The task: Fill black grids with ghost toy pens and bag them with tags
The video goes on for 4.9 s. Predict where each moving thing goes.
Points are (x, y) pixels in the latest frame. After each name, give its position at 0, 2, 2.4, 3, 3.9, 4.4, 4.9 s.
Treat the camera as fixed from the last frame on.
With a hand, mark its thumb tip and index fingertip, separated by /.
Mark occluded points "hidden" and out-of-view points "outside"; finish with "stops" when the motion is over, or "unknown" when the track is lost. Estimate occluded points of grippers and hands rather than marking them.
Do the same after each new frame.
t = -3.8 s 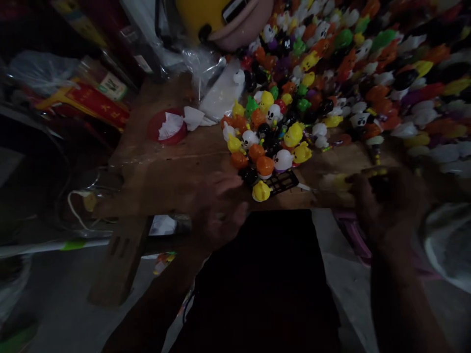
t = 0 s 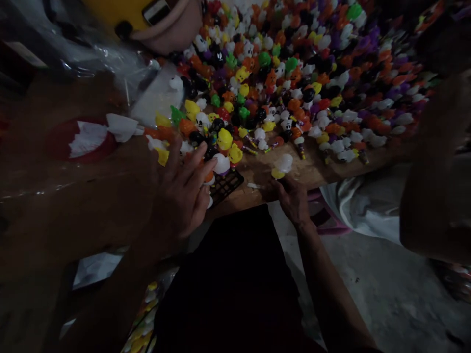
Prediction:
white ghost pen: (283, 167) (225, 181) (217, 187) stops
white skull pen with yellow collar: hidden (287, 152) (293, 152) (267, 158) hidden hidden hidden
orange pumpkin pen: hidden hidden hidden hidden (304, 139) (280, 168) (249, 170)
left hand: (207, 186)/(223, 162) (227, 186)/(231, 156) (224, 190)/(230, 169) (222, 188)/(224, 181) (224, 188)/(223, 180) (224, 188)/(222, 178) (221, 184)/(222, 177)
right hand: (273, 182)/(269, 177) (216, 195)/(219, 203) (296, 164)/(299, 164) (261, 178)/(258, 175) (303, 157)/(300, 161) (261, 182)/(261, 179) (234, 182)/(234, 180)

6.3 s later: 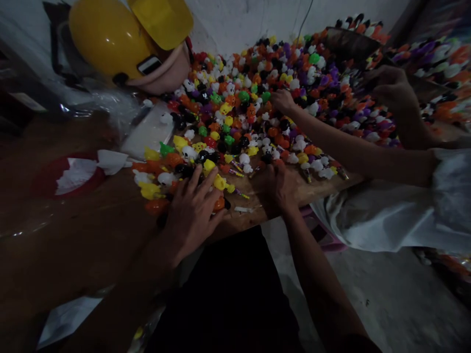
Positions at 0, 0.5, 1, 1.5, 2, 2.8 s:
black ghost pen with orange collar: hidden (264, 167) (249, 188) (240, 188) (250, 197) (254, 195)
right hand: (269, 166)/(271, 169) (262, 181)/(261, 182) (237, 202)/(235, 202) (240, 203)/(244, 204) (248, 205)/(247, 207) (254, 207)/(252, 206)

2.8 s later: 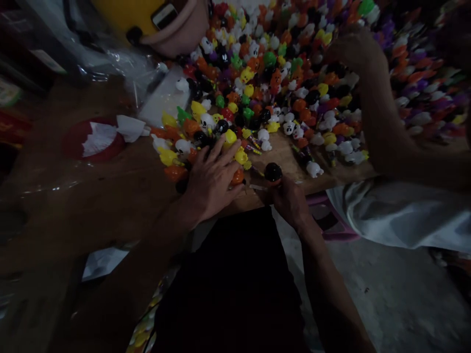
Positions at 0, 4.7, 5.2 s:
black ghost pen with orange collar: (273, 174) (240, 183) (240, 183)
right hand: (272, 185)/(270, 185) (268, 252)/(267, 261) (250, 234)/(251, 231)

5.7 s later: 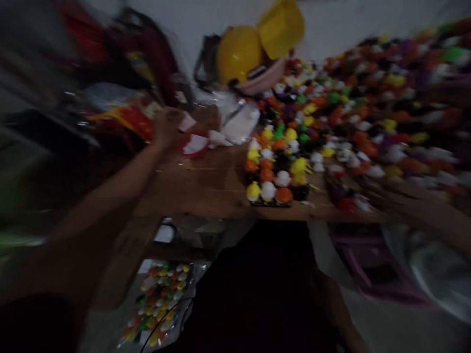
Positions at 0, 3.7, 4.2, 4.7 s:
white paper tag: (186, 122) hidden hidden (181, 205)

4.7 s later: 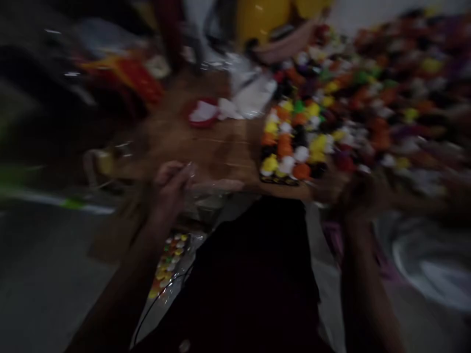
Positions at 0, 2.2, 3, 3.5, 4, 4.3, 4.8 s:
black grid of ghost pens: (292, 147) (292, 147) (293, 149) (289, 157) stops
yellow ghost pen: (269, 165) (269, 165) (269, 165) (265, 177) (267, 174) (267, 176) (268, 180)
white ghost pen: (286, 166) (286, 166) (286, 166) (281, 178) (283, 175) (283, 175) (284, 178)
orange pumpkin pen: (301, 172) (301, 172) (301, 172) (298, 185) (300, 182) stops
black ghost pen with orange collar: (318, 170) (318, 170) (318, 170) (316, 183) (316, 181) (317, 177) (318, 177)
left hand: (195, 173)/(186, 171) (259, 214)/(260, 216) (265, 180)/(263, 177) (263, 188)/(267, 184) (264, 188)/(270, 181) (264, 186)/(269, 177) (262, 188)/(267, 185)
right hand: (343, 183)/(335, 173) (304, 233)/(309, 231) (335, 228)/(332, 225) (308, 196)/(303, 188) (324, 191)/(315, 184) (336, 158)/(332, 158) (307, 144)/(310, 156)

